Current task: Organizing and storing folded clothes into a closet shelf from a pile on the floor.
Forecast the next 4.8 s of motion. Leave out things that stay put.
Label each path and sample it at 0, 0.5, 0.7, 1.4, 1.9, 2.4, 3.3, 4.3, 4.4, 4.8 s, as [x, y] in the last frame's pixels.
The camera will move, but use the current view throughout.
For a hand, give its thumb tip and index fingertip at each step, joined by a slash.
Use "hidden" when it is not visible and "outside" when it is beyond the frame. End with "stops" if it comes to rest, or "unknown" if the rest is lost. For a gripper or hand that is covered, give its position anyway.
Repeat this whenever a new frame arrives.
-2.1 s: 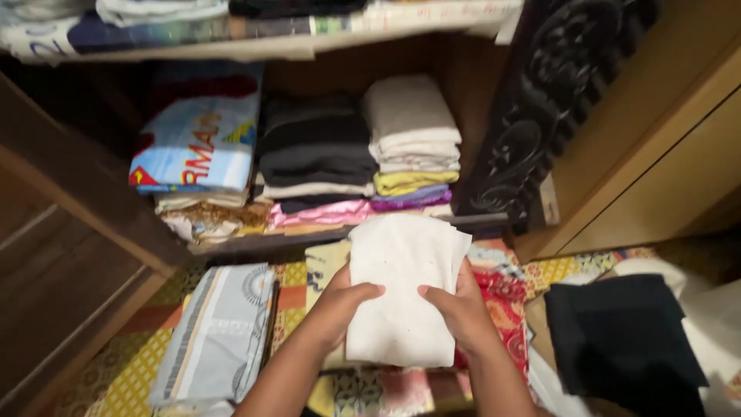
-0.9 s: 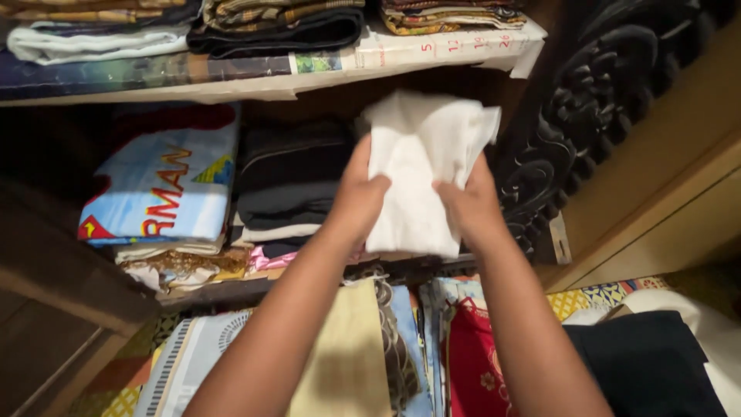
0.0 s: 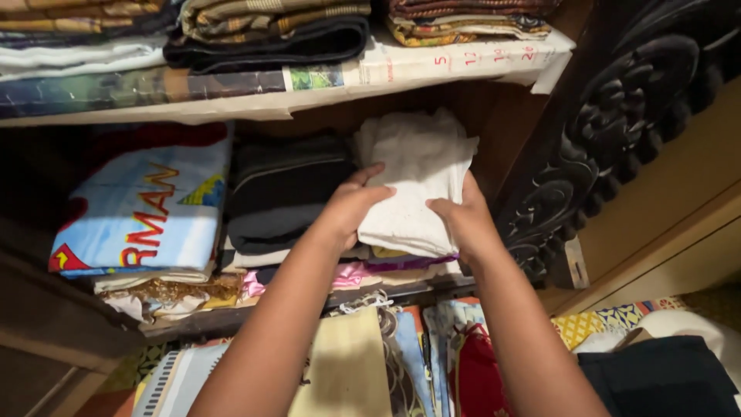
folded white cloth: [415, 183] [409, 158] [413, 128] [411, 153] [422, 153] [415, 155] stops
left hand: [395, 194]/[385, 165] [396, 158]/[383, 123] [396, 114]/[382, 84] [395, 175]/[376, 153] [413, 205]/[406, 185] [393, 236]/[392, 184] [402, 295]/[397, 242] outside outside/[273, 413] outside/[295, 392]
right hand: [421, 204]/[444, 163] [431, 154]/[437, 116] [441, 116]/[446, 82] [450, 181]/[457, 145] [437, 223]/[440, 187] [443, 261]/[457, 210] [435, 282]/[459, 226] outside outside outside/[382, 395]

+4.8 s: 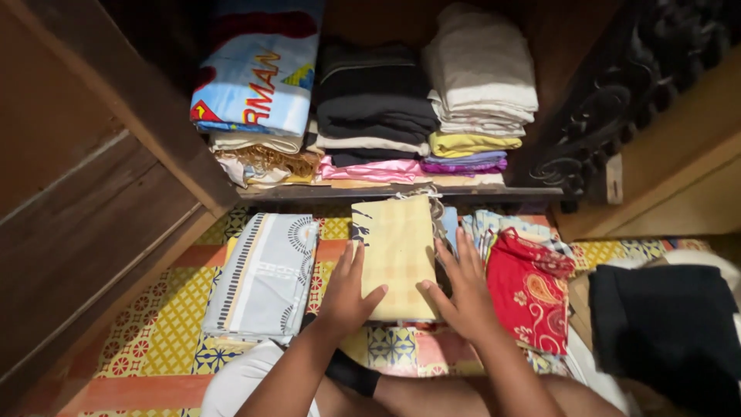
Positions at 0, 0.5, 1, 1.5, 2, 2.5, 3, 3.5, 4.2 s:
left hand: [387, 288]/[361, 243] [392, 289]/[368, 250] [392, 290]/[370, 251] [393, 293]/[369, 253] [407, 298]/[392, 260] stops
right hand: [425, 285]/[436, 240] [406, 296]/[406, 255] [407, 295]/[407, 255] [406, 296]/[407, 256] [407, 295]/[409, 255] [408, 289]/[417, 247] [441, 259]/[454, 239] [427, 271]/[438, 241] [437, 265]/[456, 235]

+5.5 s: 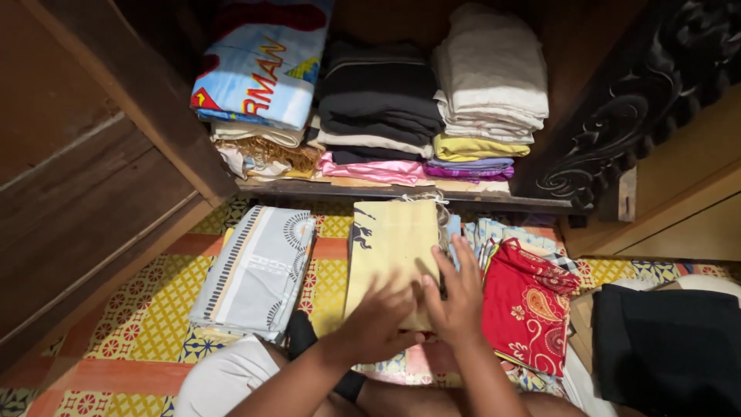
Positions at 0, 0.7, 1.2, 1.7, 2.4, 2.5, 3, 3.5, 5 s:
left hand: [428, 338]/[428, 291] [381, 270]/[355, 240] [390, 275]/[361, 244] [373, 264]/[367, 241] [379, 269]/[365, 241] [379, 271]/[365, 242] [383, 273]/[367, 243] [413, 301]/[407, 259] [413, 301]/[407, 261]
right hand: [429, 276]/[435, 249] [427, 266]/[446, 244] [429, 267]/[450, 245] [428, 266]/[452, 242] [444, 260]/[472, 232] [427, 266]/[447, 231] [421, 278]/[441, 238] [416, 304]/[421, 257] [433, 310]/[439, 254]

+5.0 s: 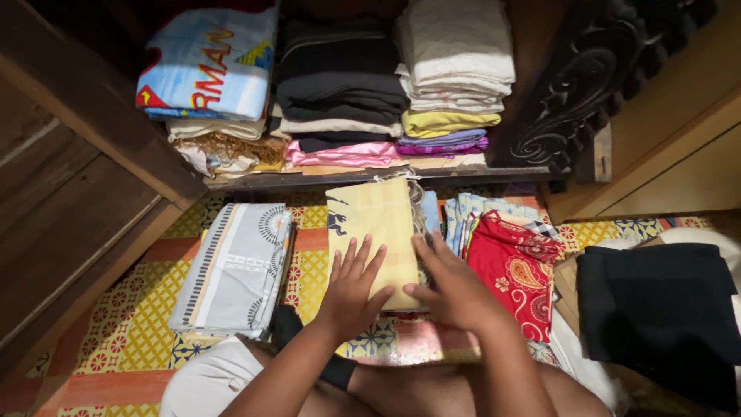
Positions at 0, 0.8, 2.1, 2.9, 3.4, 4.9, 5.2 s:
stack of folded cloths with red paisley top: [512, 272] [524, 275] [520, 273] [562, 263] [422, 244] [384, 244] [384, 248]
left hand: [393, 288]/[385, 247] [512, 286]/[475, 250] [500, 269]/[460, 252] [552, 258]/[527, 242] [391, 244]/[371, 210] [383, 253]/[372, 206] [385, 257]/[383, 221]
right hand: [411, 295]/[414, 238] [542, 267]/[564, 252] [534, 260]/[556, 244] [596, 229]/[570, 230] [472, 249]/[466, 208] [392, 262]/[405, 209] [394, 263]/[395, 221]

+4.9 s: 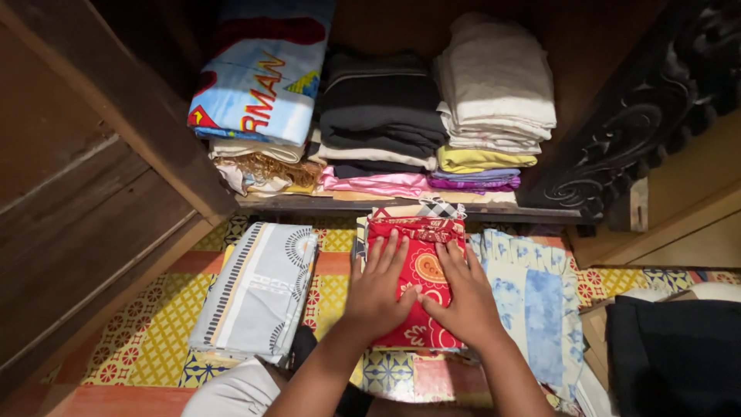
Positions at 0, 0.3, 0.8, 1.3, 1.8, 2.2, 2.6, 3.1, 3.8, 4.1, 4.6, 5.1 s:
left hand: [415, 288]/[406, 238] [418, 292]/[418, 256] stops
right hand: [422, 297]/[439, 244] [427, 299]/[431, 257] stops

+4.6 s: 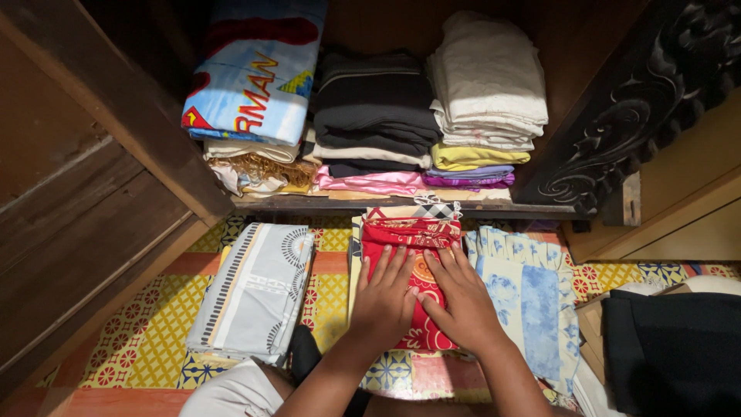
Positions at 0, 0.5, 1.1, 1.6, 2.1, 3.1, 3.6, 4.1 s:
left hand: [412, 291]/[413, 255] [412, 291]/[413, 256] [412, 291]/[414, 255] [413, 290]/[414, 256] [415, 328]/[417, 292] [426, 333]/[419, 292] [422, 327]/[415, 289] [409, 336]/[405, 293]
right hand: [421, 295]/[426, 253] [420, 294]/[426, 254] [421, 294]/[426, 254] [421, 295]/[426, 254] [443, 307]/[444, 274] [431, 318]/[438, 278] [419, 312]/[431, 291] [415, 320]/[422, 280]

